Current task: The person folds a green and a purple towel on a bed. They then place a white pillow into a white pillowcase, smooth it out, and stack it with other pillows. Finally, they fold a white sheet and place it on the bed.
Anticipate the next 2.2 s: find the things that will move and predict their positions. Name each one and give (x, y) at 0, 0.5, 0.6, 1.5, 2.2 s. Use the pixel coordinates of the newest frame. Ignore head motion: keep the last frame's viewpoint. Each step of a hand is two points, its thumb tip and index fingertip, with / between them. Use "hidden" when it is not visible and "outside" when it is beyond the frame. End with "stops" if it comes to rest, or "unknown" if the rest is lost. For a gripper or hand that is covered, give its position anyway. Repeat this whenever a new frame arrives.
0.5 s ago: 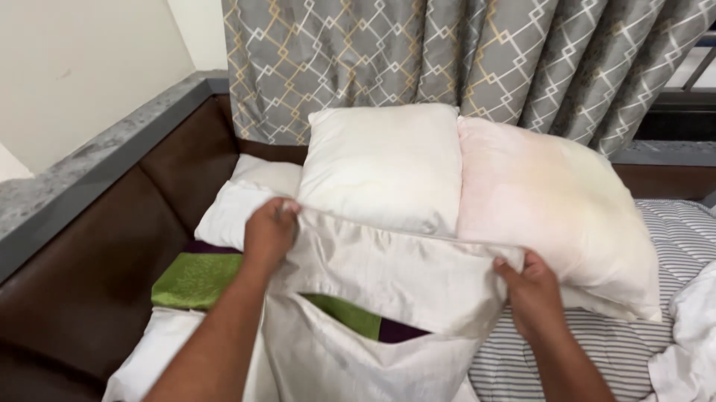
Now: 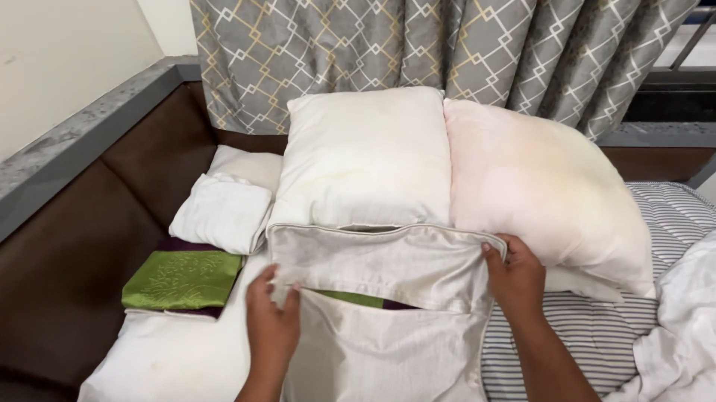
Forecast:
white satin pillowcase with green and purple front: (383, 318) (397, 327) (400, 325) (401, 350) (400, 355)
left hand: (297, 287)/(274, 267) (341, 331)/(346, 303) (327, 312)/(326, 287) (322, 332)/(299, 296) (345, 338)/(338, 291)
right hand: (483, 246)/(488, 243) (502, 252)/(510, 231) (498, 258)/(505, 229) (469, 331)/(475, 302) (456, 318)/(483, 274)

